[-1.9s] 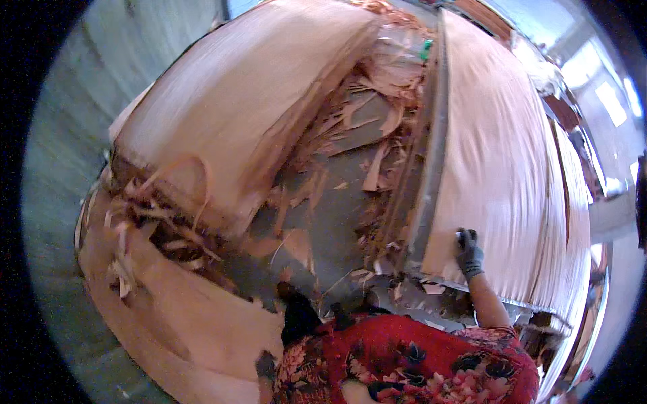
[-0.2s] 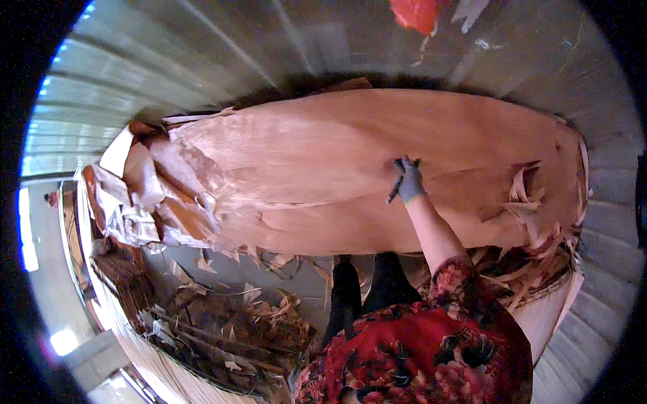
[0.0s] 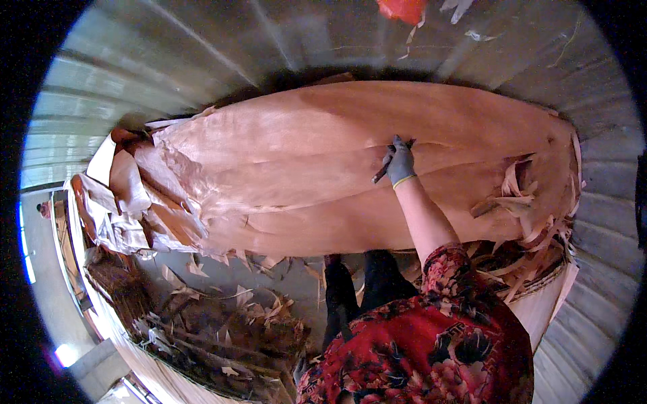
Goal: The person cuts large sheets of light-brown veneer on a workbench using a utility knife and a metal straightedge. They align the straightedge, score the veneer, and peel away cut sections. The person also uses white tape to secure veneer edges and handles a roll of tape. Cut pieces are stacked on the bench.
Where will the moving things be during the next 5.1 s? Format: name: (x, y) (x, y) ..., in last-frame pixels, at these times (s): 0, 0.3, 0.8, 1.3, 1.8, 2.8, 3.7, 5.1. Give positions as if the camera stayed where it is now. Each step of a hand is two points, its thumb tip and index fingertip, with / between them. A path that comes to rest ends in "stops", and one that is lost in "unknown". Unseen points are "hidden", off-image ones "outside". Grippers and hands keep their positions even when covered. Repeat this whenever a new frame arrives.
large light-brown veneer sheet: (339, 177) (349, 175) (433, 178) (388, 221) outside outside outside outside
black utility knife: (383, 170) (379, 202) (425, 237) (453, 237) (547, 262) outside outside outside
left hand: (291, 346)/(291, 344) (269, 251)/(289, 241) (245, 219)/(235, 209) (203, 286)/(207, 270) (128, 355)/(123, 341) outside outside outside
right hand: (396, 135)/(395, 144) (399, 158)/(402, 171) (448, 209)/(442, 211) (476, 212)/(469, 203) (604, 248)/(587, 227) outside outside outside

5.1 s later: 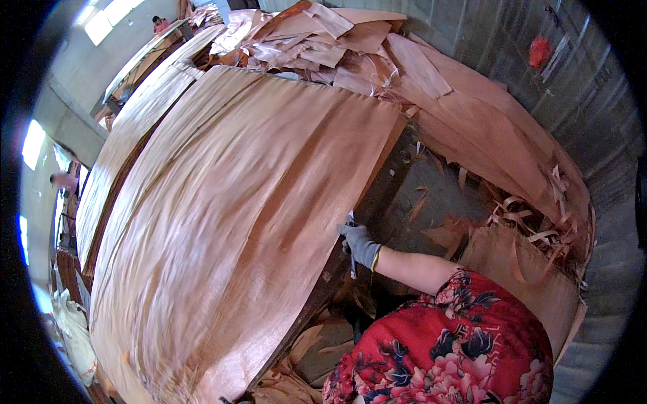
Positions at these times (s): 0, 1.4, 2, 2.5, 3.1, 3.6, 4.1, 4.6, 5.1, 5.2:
large light-brown veneer sheet: (258, 222) (277, 219) (235, 297) (232, 294) (237, 298) (283, 234) (275, 224) (268, 223) (252, 274) (248, 289)
black utility knife: (352, 245) (378, 238) (392, 215) (388, 223) (388, 234) (374, 241) (369, 237) (376, 236) (385, 231) (394, 225)
left hand: (233, 378)/(239, 369) (236, 363)/(244, 355) (252, 369)/(257, 369) (247, 373)/(250, 370) (248, 372)/(254, 375) (241, 383)/(248, 376) (237, 386)/(242, 382) (242, 383)/(250, 378) (252, 384)/(253, 379) (253, 369)/(253, 367)
right hand: (339, 223)/(344, 230) (363, 217)/(368, 222) (376, 192)/(375, 194) (368, 206)/(369, 208) (369, 214)/(368, 216) (360, 224)/(363, 228) (356, 227)/(360, 233) (359, 219)/(364, 224) (369, 214)/(368, 214) (378, 203)/(378, 206)

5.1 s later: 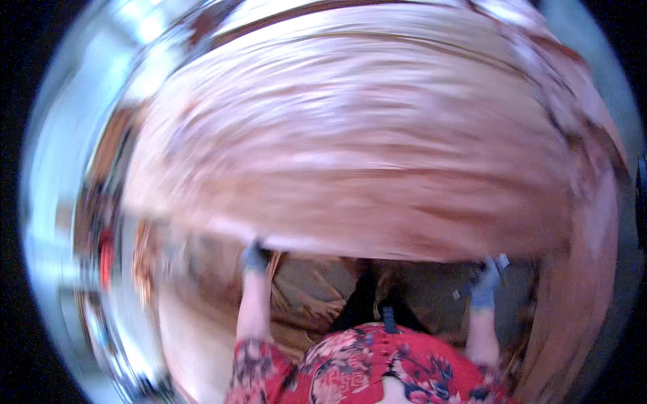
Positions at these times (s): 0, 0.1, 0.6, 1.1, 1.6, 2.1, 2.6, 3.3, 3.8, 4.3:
large light-brown veneer sheet: (364, 177) (350, 182) (154, 193) stops
black utility knife: (477, 277) (484, 281) (378, 239) (256, 185) (194, 211) (191, 214) (207, 207) (248, 206) (336, 214) (336, 213)
left hand: (258, 236)/(263, 234) (273, 228)/(275, 227) (262, 230)/(267, 238) (212, 211)/(198, 211) (208, 217)/(196, 217) (206, 217)/(194, 215) (206, 217)/(194, 218) (230, 213)/(214, 206) (221, 215)/(209, 209) (332, 224)/(309, 209)
right hand: (486, 253)/(485, 252) (496, 255)/(494, 256) (495, 247)/(507, 242) (247, 176)/(252, 172) (197, 208)/(199, 207) (195, 213)/(197, 211) (213, 206)/(213, 203) (258, 209)/(257, 205) (346, 218)/(346, 214) (345, 224)/(346, 217)

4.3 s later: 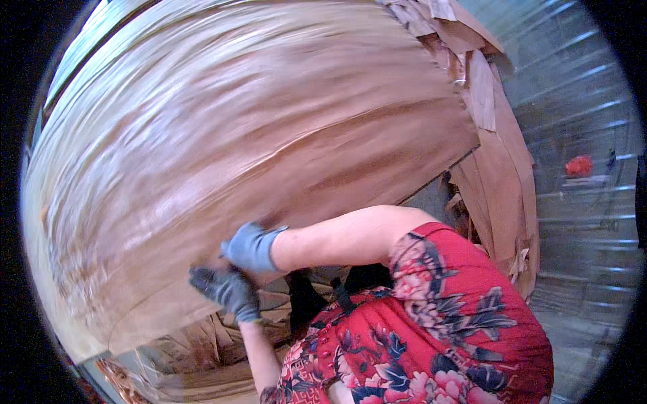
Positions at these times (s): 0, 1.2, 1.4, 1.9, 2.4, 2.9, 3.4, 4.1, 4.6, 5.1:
large light-brown veneer sheet: (238, 162) (238, 162) (238, 162) (238, 162) (202, 159) (173, 124) outside (548, 87) (543, 114) (540, 134)
black utility knife: (223, 256) (467, 121) (485, 110) (265, 39) (255, 31) outside hidden (606, 174) (582, 198) (566, 216)
left hand: (227, 267)/(196, 269) (188, 285)/(167, 282) (204, 281)/(180, 277) (236, 257)/(202, 257) (241, 251)/(205, 251) (152, 225)/(164, 226) (144, 24)/(169, 7) (529, 57)/(530, 59) (522, 117)/(518, 125) (535, 163)/(531, 162)
right hand: (240, 261)/(235, 252) (477, 120)/(473, 119) (486, 112)/(483, 109) (270, 56)/(269, 39) (262, 39)/(261, 31) outside unknown

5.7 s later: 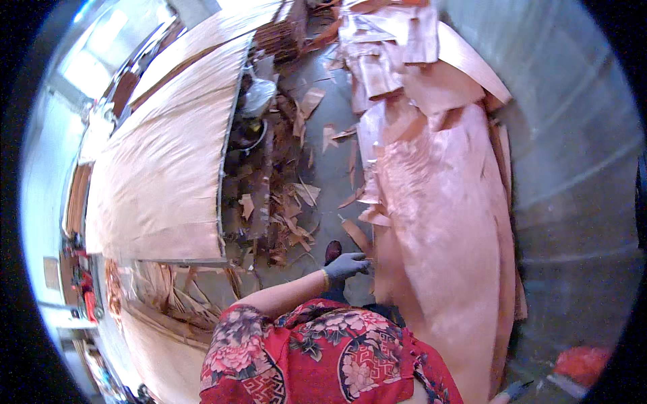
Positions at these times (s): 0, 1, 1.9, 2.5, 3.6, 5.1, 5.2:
large light-brown veneer sheet: (445, 242) (385, 186) (402, 172) (474, 194) (428, 130) stops
black utility knife: (526, 385) (423, 191) (430, 193) (575, 209) (421, 168) (389, 154) (387, 139)
white tape strip: (385, 162) (385, 162) (385, 162) (385, 162) (385, 162) (377, 158) (373, 143)
left hand: (373, 263)/(373, 260) (214, 171)/(197, 164) (269, 170)/(245, 146) (314, 173)/(306, 147) (315, 203)/(298, 179) (332, 199)/(320, 186) (337, 181)/(324, 176)
right hand: (532, 356)/(538, 358) (418, 200)/(427, 198) (425, 197)/(431, 199) (562, 207)/(569, 214) (420, 172)/(421, 170) (383, 160)/(386, 162) (378, 143)/(378, 149)

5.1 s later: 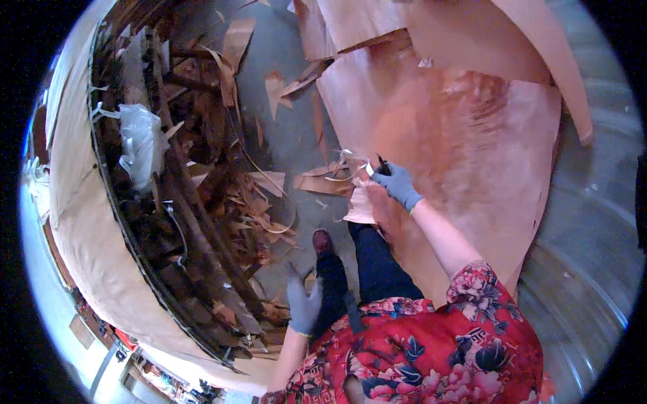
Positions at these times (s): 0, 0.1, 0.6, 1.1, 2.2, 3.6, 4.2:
black utility knife: (384, 168) (390, 181) (318, 275) (191, 268) (118, 257) stops
white tape strip: (362, 165) (362, 172) (308, 275) (236, 333) (186, 392) (188, 392) (189, 379)
left hand: (321, 286)/(296, 262) (322, 273)/(297, 253) (272, 278)/(265, 240) (235, 338)/(208, 315) (180, 399)/(170, 380) (188, 387)/(166, 394) (181, 386)/(185, 382)
right hand: (373, 174)/(377, 172) (371, 180)/(371, 183) (316, 289)/(310, 280) (203, 270)/(193, 255) (175, 385)/(174, 384) (181, 388)/(177, 382) (77, 271)/(57, 269)

